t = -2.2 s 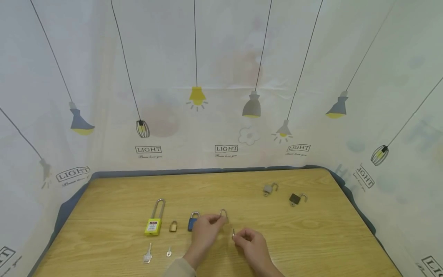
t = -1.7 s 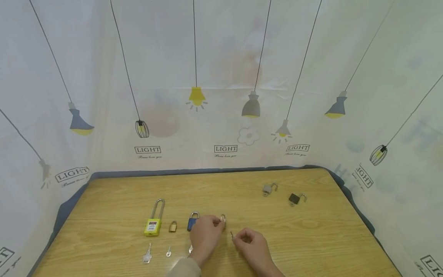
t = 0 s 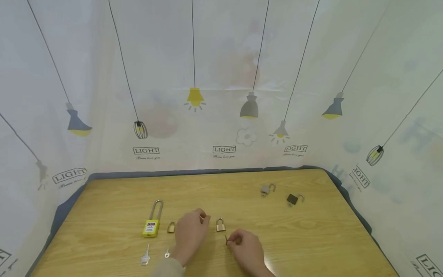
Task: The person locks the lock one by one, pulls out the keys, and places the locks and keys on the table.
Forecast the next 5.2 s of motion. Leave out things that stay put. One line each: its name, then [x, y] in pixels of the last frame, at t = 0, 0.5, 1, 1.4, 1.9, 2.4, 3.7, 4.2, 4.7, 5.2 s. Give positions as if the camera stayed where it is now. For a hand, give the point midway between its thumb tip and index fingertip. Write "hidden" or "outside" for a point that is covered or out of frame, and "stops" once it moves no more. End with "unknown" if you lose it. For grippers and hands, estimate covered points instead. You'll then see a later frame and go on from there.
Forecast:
gray padlock: [266, 189] [266, 189] [266, 189] [266, 189] [266, 189] [266, 189] [266, 183] [259, 186] [250, 189] [239, 206]
left hand: [209, 214] [198, 217] [198, 221] [200, 222] [204, 222] [216, 224] [224, 228] [222, 229] [223, 221] [231, 193]
right hand: [228, 237] [224, 237] [225, 238] [226, 238] [232, 229] [265, 200] [264, 189] [261, 191] [249, 192] [239, 206]

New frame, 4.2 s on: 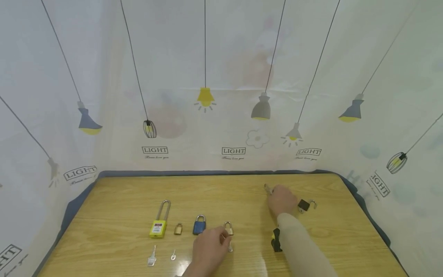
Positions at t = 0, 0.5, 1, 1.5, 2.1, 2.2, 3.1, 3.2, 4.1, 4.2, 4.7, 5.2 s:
gray padlock: [269, 190] [260, 193] [248, 211] [250, 216] stops
left hand: [230, 233] [232, 225] [241, 197] [247, 203] [250, 208] [250, 208] [249, 226] [250, 226] [250, 226] [250, 226] [251, 229] [252, 231]
right hand: [271, 195] [259, 195] [248, 211] [248, 216] [247, 216] [247, 217] [248, 213] [248, 213] [247, 215] [247, 215] [248, 214] [250, 211]

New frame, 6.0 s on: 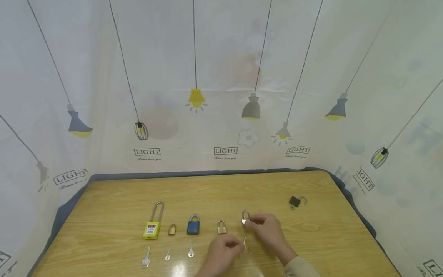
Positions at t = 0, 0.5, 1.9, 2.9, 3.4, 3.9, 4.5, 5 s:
left hand: [245, 240] [245, 243] [247, 243] [246, 240] [245, 241] [246, 238] [235, 230] [224, 230]
right hand: [245, 215] [245, 220] [256, 215] [256, 219] [255, 219] [256, 219] [261, 216] [273, 212]

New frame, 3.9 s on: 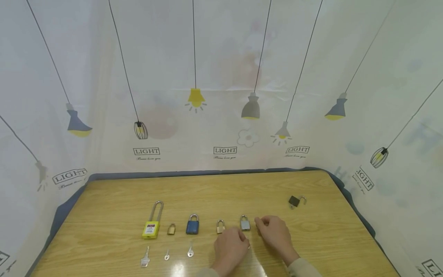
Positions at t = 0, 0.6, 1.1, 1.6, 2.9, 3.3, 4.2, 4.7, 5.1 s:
black padlock: [294, 201] [294, 201] [294, 201] [293, 201] [293, 198] [291, 198] [267, 201] [252, 212] [247, 219]
left hand: [245, 237] [235, 229] [224, 230] [222, 233] [221, 236] [222, 237] [228, 227] [234, 207] [243, 200]
right hand: [255, 218] [260, 216] [272, 211] [295, 198] [289, 198] [288, 196] [265, 196] [251, 209] [247, 215]

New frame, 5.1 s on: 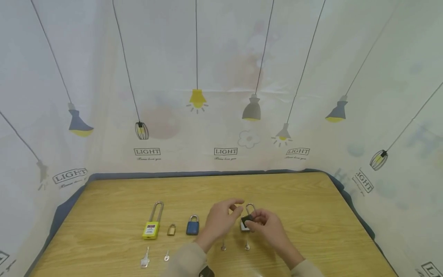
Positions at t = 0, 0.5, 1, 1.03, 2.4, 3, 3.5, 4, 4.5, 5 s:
black padlock: [248, 220] [245, 223] [242, 226] stops
left hand: [244, 201] [249, 202] [246, 207] [246, 207] [240, 211] [242, 214] [241, 213] [239, 216] [242, 232] [242, 230]
right hand: [247, 216] [244, 221] [241, 221] [241, 221] [239, 223] [241, 222] [240, 223] [238, 222] stops

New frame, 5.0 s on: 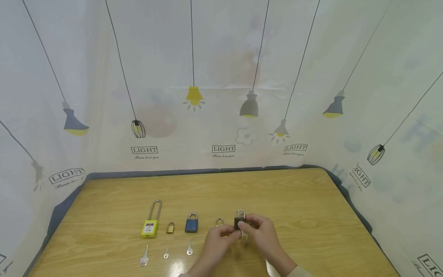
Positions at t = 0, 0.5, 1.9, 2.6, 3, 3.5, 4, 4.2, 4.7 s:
black padlock: [239, 222] [239, 222] [240, 219] [257, 215] [265, 220] stops
silver key for the black padlock: [241, 234] [241, 236] [240, 238] [241, 240] [242, 241] [249, 242] [259, 245] [265, 245] hidden
left hand: [241, 227] [241, 228] [240, 237] [241, 240] [242, 241] [249, 242] [259, 245] [263, 245] unknown
right hand: [239, 217] [238, 218] [240, 214] [257, 211] [265, 214] [266, 216] [269, 217] [270, 216] unknown

